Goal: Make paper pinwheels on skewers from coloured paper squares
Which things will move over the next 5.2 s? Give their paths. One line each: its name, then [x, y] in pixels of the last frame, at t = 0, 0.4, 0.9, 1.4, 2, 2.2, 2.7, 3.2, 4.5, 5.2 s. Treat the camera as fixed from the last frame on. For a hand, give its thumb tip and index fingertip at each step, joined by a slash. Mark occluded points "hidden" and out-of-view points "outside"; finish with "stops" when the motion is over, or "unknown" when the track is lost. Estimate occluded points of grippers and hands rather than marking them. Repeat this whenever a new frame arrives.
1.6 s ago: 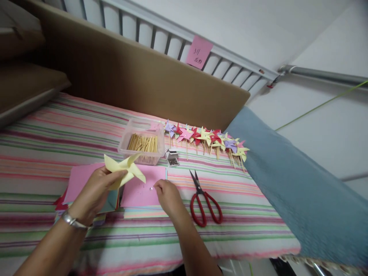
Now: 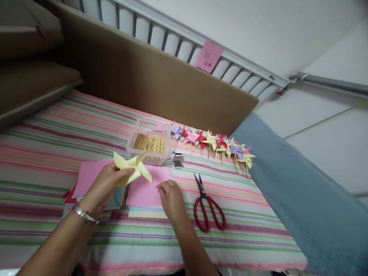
yellow paper pinwheel: [134, 167] [134, 166] [135, 167] [135, 168] [135, 168] [136, 168] [136, 170] [135, 170] [153, 182] [154, 183]
left hand: [137, 169]/[137, 167] [136, 168]/[136, 165] [137, 168]/[136, 166] [136, 169]/[137, 166] [137, 169]/[138, 167] [139, 170]/[139, 169] [137, 172]/[139, 169] [137, 171]/[138, 170] [159, 182]/[159, 177] [159, 182]/[159, 178]

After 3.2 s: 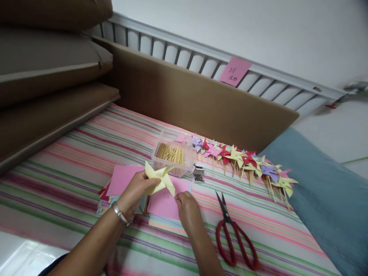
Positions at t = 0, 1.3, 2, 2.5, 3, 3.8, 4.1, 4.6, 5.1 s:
yellow paper pinwheel: [160, 178] [176, 193] [177, 194] [178, 194] [180, 196] stops
small metal thumbtack: [175, 197] [179, 197] [179, 196] [181, 197] [182, 199] stops
left hand: [162, 180]/[163, 178] [182, 194]/[182, 189] [183, 194]/[182, 190] [184, 196]/[183, 190] [185, 197]/[186, 191] [186, 198]/[186, 189] [186, 198]/[186, 191] stops
right hand: [179, 197]/[174, 200] [183, 198]/[180, 199] [183, 199]/[180, 200] [183, 199]/[183, 201] [185, 199]/[186, 201] stops

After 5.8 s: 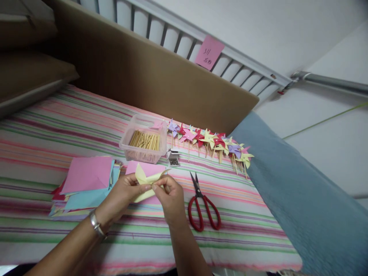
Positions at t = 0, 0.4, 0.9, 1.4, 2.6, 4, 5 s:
yellow paper pinwheel: [149, 182] [149, 183] [148, 181] [132, 169] [122, 181] [148, 196] [150, 190]
left hand: [153, 185]/[155, 177] [153, 184]/[156, 177] [153, 183]/[155, 176] [140, 171]/[139, 169] [126, 180]/[127, 178] [149, 196]/[148, 196] [148, 184]/[152, 185]
right hand: [154, 185]/[156, 188] [154, 185]/[155, 187] [154, 184]/[154, 183] [163, 178]/[163, 173] [157, 139]/[153, 139] [157, 177]/[156, 178] [157, 180]/[156, 180]

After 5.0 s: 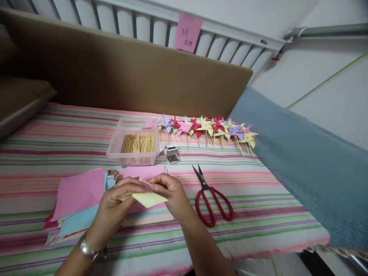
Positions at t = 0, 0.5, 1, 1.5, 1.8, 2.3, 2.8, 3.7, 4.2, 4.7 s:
left hand: [141, 192]/[145, 192] [137, 192]/[142, 191] [136, 191]/[141, 190] [134, 191]/[140, 190] stops
right hand: [150, 186]/[150, 186] [149, 185]/[149, 187] [147, 185]/[146, 187] [146, 185]/[146, 186] [145, 186]/[145, 188] stops

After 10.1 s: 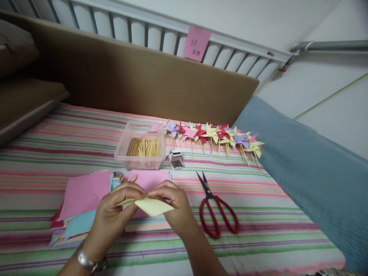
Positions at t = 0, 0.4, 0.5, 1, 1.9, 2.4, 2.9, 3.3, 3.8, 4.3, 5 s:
yellow paper pinwheel: [147, 205] [147, 205] [147, 205] [147, 203] outside hidden hidden hidden hidden hidden hidden
wooden skewer: [151, 196] [151, 197] [151, 197] [147, 220] outside hidden hidden hidden hidden hidden hidden
left hand: [140, 199]/[144, 200] [141, 199]/[143, 201] [141, 200]/[144, 201] [141, 199]/[144, 198] outside/[85, 259] unknown
right hand: [150, 197]/[145, 196] [149, 199]/[145, 196] [149, 200]/[145, 197] [153, 202]/[147, 196] outside unknown

